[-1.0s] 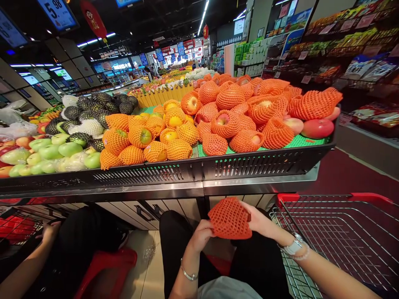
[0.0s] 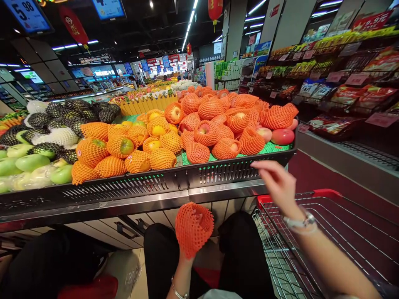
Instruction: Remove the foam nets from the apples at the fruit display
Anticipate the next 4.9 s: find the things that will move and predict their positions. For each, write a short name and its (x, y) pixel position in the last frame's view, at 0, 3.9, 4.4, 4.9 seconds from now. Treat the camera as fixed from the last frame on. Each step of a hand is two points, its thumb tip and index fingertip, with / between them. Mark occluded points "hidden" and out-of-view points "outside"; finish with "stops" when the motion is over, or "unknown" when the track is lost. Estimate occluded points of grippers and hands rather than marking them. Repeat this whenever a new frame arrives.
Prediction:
orange foam net: (193, 228) (195, 236) (198, 233) (218, 210)
red-yellow apple: hidden hidden (199, 233) (216, 213)
right hand: (256, 169)/(250, 163) (216, 236)/(213, 231) (218, 218)/(204, 215) (226, 211)/(217, 199)

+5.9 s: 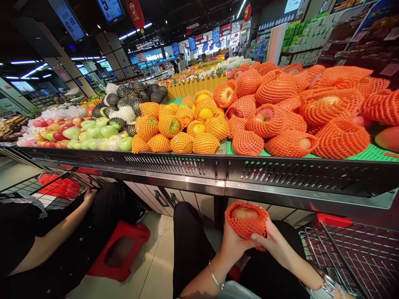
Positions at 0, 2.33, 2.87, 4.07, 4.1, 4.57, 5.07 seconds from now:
orange foam net: (247, 224) (260, 248) (259, 242) (245, 228) (245, 229) (242, 231) (244, 234)
red-yellow apple: (246, 218) (256, 243) (255, 236) (244, 227) (244, 228) (241, 230) (243, 233)
left hand: (266, 247)/(242, 209) (254, 236)/(264, 217) (251, 222)/(253, 213) (228, 210)/(244, 206) (231, 210)/(247, 208) (229, 208)/(242, 213) unknown
right hand: (248, 229)/(246, 203) (251, 219)/(245, 226) (251, 215)/(242, 219) (254, 255)/(243, 218) (251, 258)/(241, 221) (245, 254)/(246, 241) (247, 252)/(232, 234)

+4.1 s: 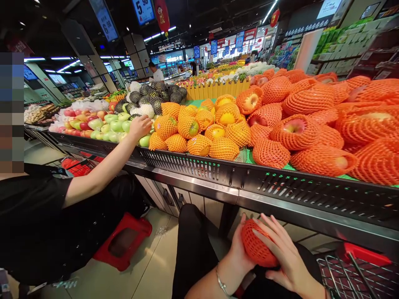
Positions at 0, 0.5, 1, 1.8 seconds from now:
left hand: (244, 220)/(263, 220) (241, 218)/(256, 225) unknown
right hand: (265, 275)/(255, 233) (258, 270)/(260, 256) (260, 268)/(245, 245) (266, 281)/(244, 248)

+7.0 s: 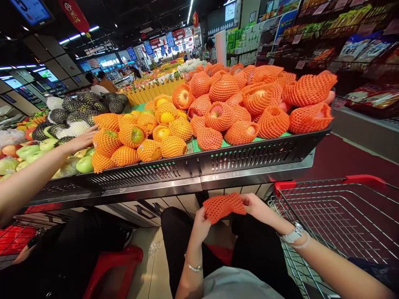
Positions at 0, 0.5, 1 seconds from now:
orange foam net: (224, 207) (229, 214) (222, 211)
left hand: (219, 214)/(219, 207) (232, 222)/(235, 221) unknown
right hand: (233, 209)/(233, 209) (235, 215)/(226, 213) (227, 213)/(220, 202)

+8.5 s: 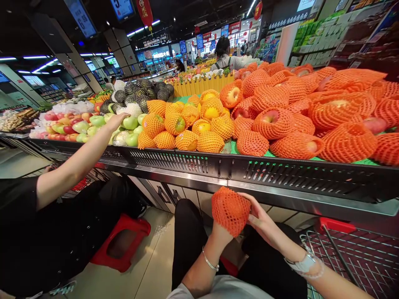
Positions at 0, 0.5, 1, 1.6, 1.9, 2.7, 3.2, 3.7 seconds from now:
orange foam net: (231, 210) (240, 208) (262, 192) (236, 205) (241, 213) (233, 213) (233, 212) (242, 207)
red apple: (231, 213) (241, 209) (263, 194) (236, 207) (240, 214) (232, 214) (233, 213) (242, 208)
left hand: (247, 214)/(242, 197) (247, 238)/(247, 223) (227, 212)/(233, 202) (218, 205)/(226, 197) (215, 207)/(227, 199) (212, 200)/(221, 196) (216, 203)/(224, 200) unknown
right hand: (245, 215)/(238, 195) (244, 206)/(242, 192) (272, 195)/(270, 182) (246, 215)/(249, 191) (242, 223)/(244, 197) (235, 224)/(233, 196) (233, 225)/(236, 196) (237, 223)/(248, 191)

